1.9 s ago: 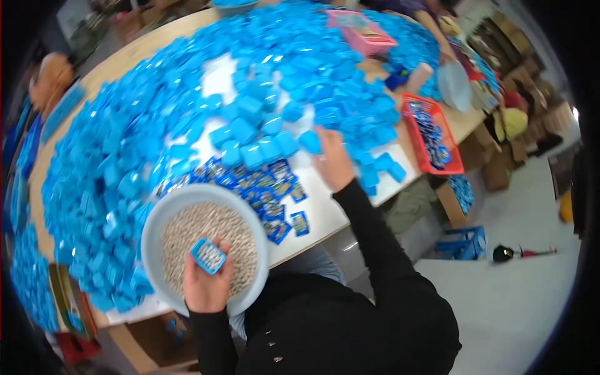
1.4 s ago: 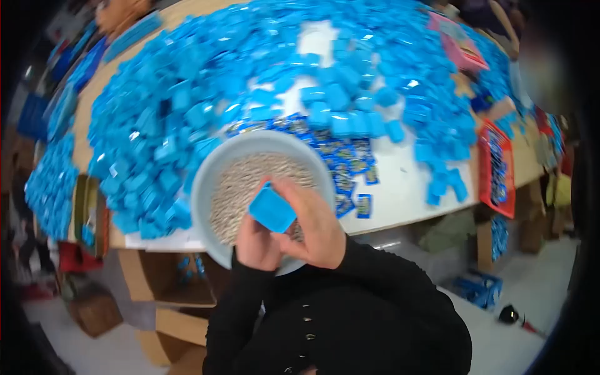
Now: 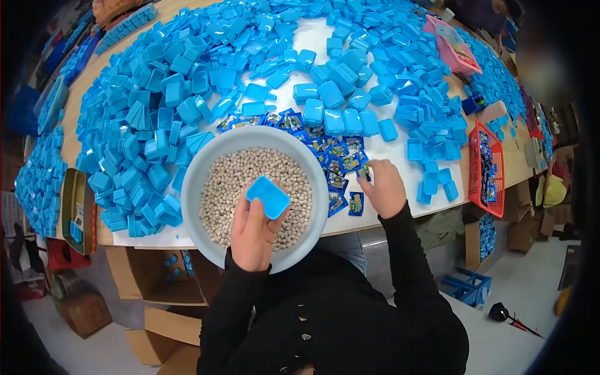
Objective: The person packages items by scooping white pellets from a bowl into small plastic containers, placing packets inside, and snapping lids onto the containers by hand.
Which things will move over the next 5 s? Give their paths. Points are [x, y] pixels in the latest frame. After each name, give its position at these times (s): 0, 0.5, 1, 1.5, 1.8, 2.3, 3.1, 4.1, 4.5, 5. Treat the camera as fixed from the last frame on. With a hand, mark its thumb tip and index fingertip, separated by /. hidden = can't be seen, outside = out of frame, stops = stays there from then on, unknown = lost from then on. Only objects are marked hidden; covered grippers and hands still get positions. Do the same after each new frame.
blue plastic container: [268, 201] [285, 201] [266, 204] [266, 207] [258, 203] [244, 202] [233, 195] [229, 198] [233, 195] [235, 197]
blue plastic inner tray: [268, 197] [284, 198] [266, 201] [266, 205] [256, 200] [243, 200] [233, 193] hidden hidden hidden
small blue printed packet: [364, 172] [300, 195] [263, 203] [264, 206] hidden hidden hidden hidden hidden hidden
small blue printed packet: hidden hidden hidden hidden [255, 197] [241, 198] [231, 194] hidden hidden hidden
blue plastic lid with tabs: [258, 92] [258, 92] [258, 92] [258, 92] [258, 92] [254, 90] [248, 192] [231, 193] stops
left hand: [257, 200]/[257, 180] [272, 200]/[269, 179] [264, 202]/[254, 178] [262, 198]/[265, 178] [240, 191]/[252, 173] [245, 198]/[235, 173] [222, 195]/[221, 171] [222, 196]/[217, 172] unknown
right hand: [364, 174]/[367, 163] [323, 195]/[322, 195] [329, 180]/[327, 166] [352, 172]/[346, 158] [273, 219]/[252, 208] [259, 90]/[262, 79] [252, 210]/[239, 172] [261, 209]/[256, 171] [257, 207]/[249, 175] [259, 209]/[251, 179]

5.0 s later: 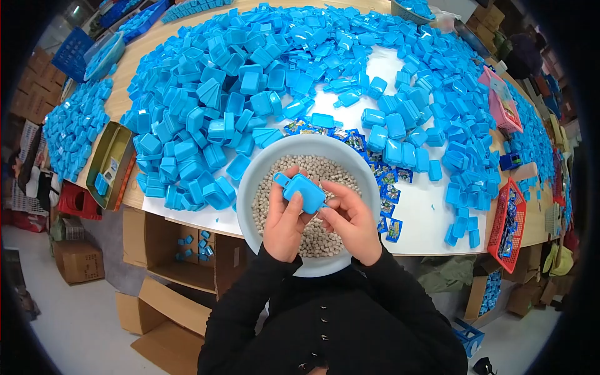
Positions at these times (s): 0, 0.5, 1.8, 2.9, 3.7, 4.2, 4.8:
blue plastic container: [304, 197] [314, 204] [333, 216] [333, 219] [417, 133] stops
blue plastic lid with tabs: [304, 193] [316, 202] [332, 208] [332, 213] [417, 130] stops
blue plastic container: hidden hidden hidden hidden hidden [244, 165] [277, 188]
left hand: [298, 194]/[293, 170] [309, 201]/[306, 176] [324, 234]/[326, 195] [330, 233]/[331, 197] [292, 194]/[291, 180] [263, 160]/[250, 159] [274, 198]/[270, 184]
right hand: [324, 213]/[322, 185] [335, 190]/[333, 162] [322, 233]/[319, 186] [324, 233]/[321, 188] [416, 134]/[435, 119] [341, 182]/[333, 159] [290, 195]/[287, 182]

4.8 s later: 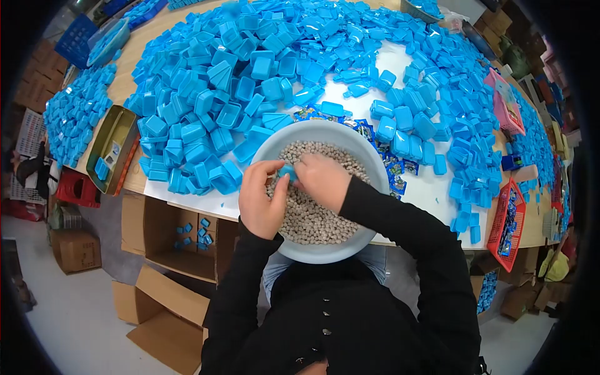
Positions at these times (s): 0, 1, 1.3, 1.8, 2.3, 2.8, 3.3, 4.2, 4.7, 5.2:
blue plastic container: [288, 172] [318, 184] [321, 184] [319, 190] [341, 192] [337, 190] [337, 191] [340, 188] stops
blue plastic inner tray: hidden hidden hidden hidden hidden hidden [461, 158] [341, 184] [349, 190] [345, 187]
small blue printed packet: hidden hidden hidden hidden hidden hidden hidden [349, 162] [366, 161] [377, 174]
left hand: [285, 182]/[282, 167] [276, 177]/[278, 166] [277, 176]/[281, 166] [302, 171]/[324, 166] [325, 174]/[345, 168] [322, 174]/[339, 167] [324, 174]/[340, 166] [324, 177]/[334, 160] [341, 185]/[343, 167] [342, 188]/[340, 167]
right hand: [299, 180]/[297, 167] [331, 183]/[325, 191] [336, 183]/[326, 190] [386, 190]/[385, 179] [384, 206]/[384, 193] [384, 206]/[385, 201] [442, 171]/[446, 162] [345, 205]/[362, 178] [379, 163]/[380, 144] [366, 188]/[367, 183]

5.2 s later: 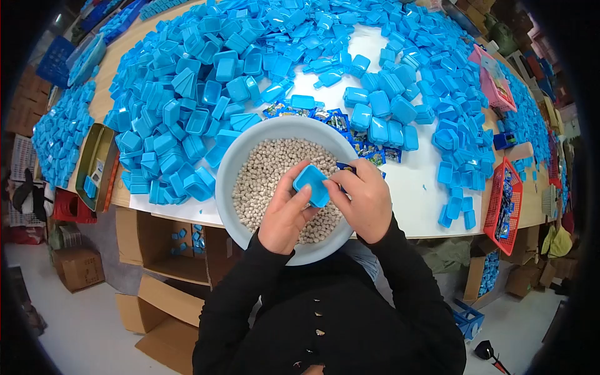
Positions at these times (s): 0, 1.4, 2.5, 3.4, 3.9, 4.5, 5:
blue plastic container: [311, 188] [304, 191] [284, 187] [300, 193] [290, 187] [288, 184] [285, 186]
blue plastic inner tray: [311, 186] [304, 189] [284, 185] [299, 191] [290, 185] [288, 182] hidden
small blue printed packet: [345, 169] [307, 192] [283, 183] hidden hidden hidden hidden
small blue printed packet: hidden hidden [330, 97] [301, 193] [290, 186] [288, 183] hidden
blue plastic lid with tabs: [303, 101] [303, 101] hidden [321, 144] [336, 158] [320, 170] [286, 181]
left hand: [306, 187]/[306, 165] [296, 183]/[300, 162] [286, 185]/[278, 161] [294, 186]/[299, 162] [298, 191]/[285, 161] [297, 193]/[281, 159] [275, 181]/[275, 156]
right hand: [336, 184]/[336, 179] [328, 117]/[324, 104] [342, 96]/[342, 92] [341, 164]/[318, 139] [344, 174]/[337, 146] [323, 195]/[322, 163] [295, 201]/[297, 165]

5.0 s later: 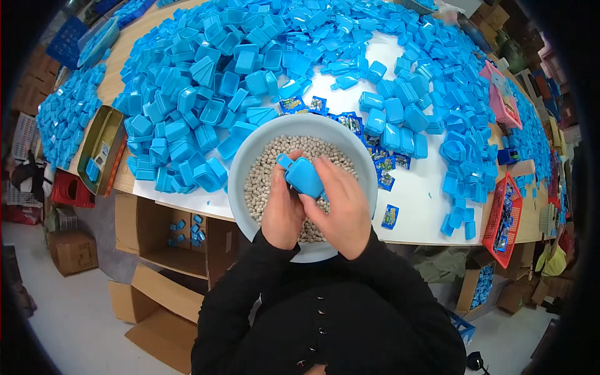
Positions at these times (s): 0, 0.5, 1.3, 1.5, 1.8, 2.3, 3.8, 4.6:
blue plastic container: [303, 182] [301, 181] [309, 185] [320, 182] [328, 189] [324, 186] [346, 184] [343, 186]
blue plastic lid with tabs: [305, 177] [301, 178] [310, 181] [319, 175] [328, 183] [328, 182] [347, 181] [344, 182]
left hand: [294, 176]/[294, 152] [298, 180]/[295, 154] [314, 189]/[312, 159] [323, 196]/[305, 155] [325, 211]/[318, 173] [324, 204]/[317, 166] [145, 348]/outside outside
right hand: [312, 198]/[319, 162] [310, 197]/[316, 163] [320, 198]/[319, 162] [327, 192]/[324, 158] [321, 201]/[315, 163] [338, 204]/[335, 157] [349, 198]/[343, 158] [345, 200]/[339, 160]

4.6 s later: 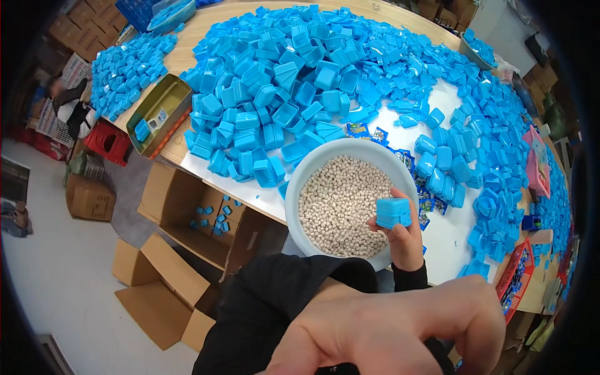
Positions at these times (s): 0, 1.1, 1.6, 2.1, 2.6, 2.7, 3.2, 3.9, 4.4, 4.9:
blue plastic container: [393, 213] [392, 214] [390, 211] [387, 209] [379, 204] [379, 205] [444, 181] [456, 178] stops
blue plastic lid with tabs: [395, 210] [394, 211] [391, 208] [390, 207] [381, 201] [381, 203] [446, 179] [458, 175] stops
left hand: [249, 343]/outside [384, 227]/[397, 194] [380, 227]/[393, 194] [380, 227]/[393, 192] [372, 225]/[379, 185] [374, 225]/[382, 185] [374, 231]/[384, 200] [363, 234]/[370, 217] [360, 238]/[364, 221] [358, 231]/[360, 220]

